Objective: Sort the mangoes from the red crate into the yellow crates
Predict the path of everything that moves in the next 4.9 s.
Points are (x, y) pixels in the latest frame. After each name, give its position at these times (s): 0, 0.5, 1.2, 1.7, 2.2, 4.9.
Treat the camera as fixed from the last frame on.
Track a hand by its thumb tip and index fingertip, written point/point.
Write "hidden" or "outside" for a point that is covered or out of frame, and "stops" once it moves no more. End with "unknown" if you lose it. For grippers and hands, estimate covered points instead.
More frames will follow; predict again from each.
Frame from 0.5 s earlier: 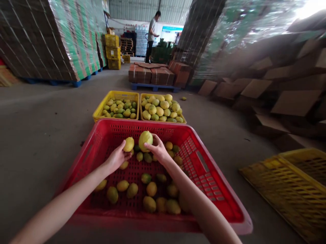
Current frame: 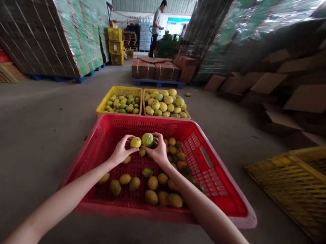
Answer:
red plastic crate: (155, 171) (155, 171) (155, 171) (155, 171) (155, 171) (145, 174)
large yellow-green mango: (148, 140) (148, 141) (145, 148) (149, 139) (148, 140) (183, 148)
left hand: (139, 150)/(135, 139) (138, 152)/(133, 138) (131, 135)/(136, 146) (136, 149)/(129, 134) (132, 144)/(134, 132) (91, 142)/(89, 141)
right hand: (142, 146)/(151, 136) (144, 146)/(151, 135) (146, 137)/(140, 144) (143, 145)/(151, 135) (153, 142)/(149, 135) (180, 140)/(179, 138)

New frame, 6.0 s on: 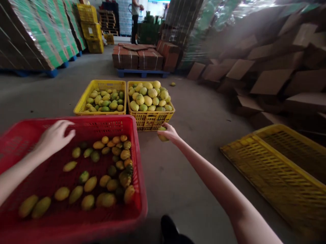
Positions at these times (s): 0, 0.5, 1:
yellow crate heaped with large mangoes: (150, 104) (155, 102) (157, 105)
left hand: (74, 128)/(73, 125) (149, 118)/(149, 113) (155, 125)/(152, 118)
right hand: (156, 131)/(158, 128) (155, 121)/(156, 114) (157, 124)/(159, 118)

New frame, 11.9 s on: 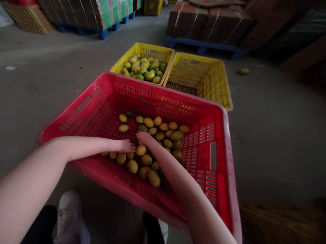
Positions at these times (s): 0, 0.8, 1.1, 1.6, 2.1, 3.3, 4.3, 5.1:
pale yellow mango: hidden (131, 118) (137, 125) (143, 107) (142, 111) (136, 115) (132, 112) (123, 107)
round green mango: hidden hidden hidden (170, 114) (162, 117) (166, 124) stops
left hand: (129, 152)/(134, 152) (130, 109)/(136, 113) (140, 123)/(141, 124) (149, 116)/(146, 100) (146, 120)/(147, 104) (137, 103)/(144, 108) (132, 104)/(141, 106) (122, 94)/(131, 96)
right hand: (139, 142)/(136, 138) (143, 137)/(148, 137) (142, 137)/(147, 135) (165, 119)/(176, 107) (161, 123)/(166, 109) (174, 110)/(166, 115) (172, 117)/(164, 118) (174, 110)/(163, 115)

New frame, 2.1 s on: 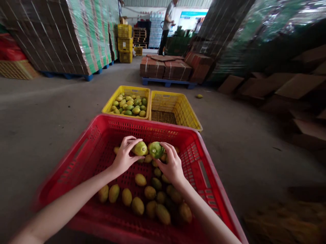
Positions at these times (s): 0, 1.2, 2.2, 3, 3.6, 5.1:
pale yellow mango: (140, 148) (134, 152) (129, 148) (126, 151) (126, 159) (138, 144)
round green mango: (156, 150) (160, 155) (160, 156) (163, 162) (157, 169) (169, 154)
left hand: (144, 156)/(142, 141) (133, 140)/(140, 144) (127, 141)/(136, 141) (123, 140)/(131, 140) (124, 152)/(130, 148) (139, 153)/(133, 137)
right hand: (156, 155)/(157, 144) (164, 142)/(158, 147) (163, 146)/(157, 149) (165, 147)/(159, 152) (158, 153)/(156, 158) (158, 156)/(166, 146)

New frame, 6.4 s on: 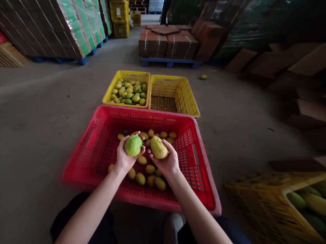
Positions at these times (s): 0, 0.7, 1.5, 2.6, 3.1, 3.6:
pale yellow mango: (158, 148) (158, 154) (153, 155) hidden hidden hidden
round green mango: (133, 146) (135, 150) (134, 149) (134, 147) (168, 107) hidden
left hand: (130, 137)/(138, 130) (131, 140)/(134, 132) (131, 141)/(134, 132) (133, 142)/(136, 137) (154, 84)/(160, 87) (135, 147)/(137, 151)
right hand: (160, 141)/(155, 137) (163, 143)/(160, 140) (155, 149)/(154, 148) (176, 144)/(174, 137) (199, 149)/(199, 140) (172, 145)/(170, 142)

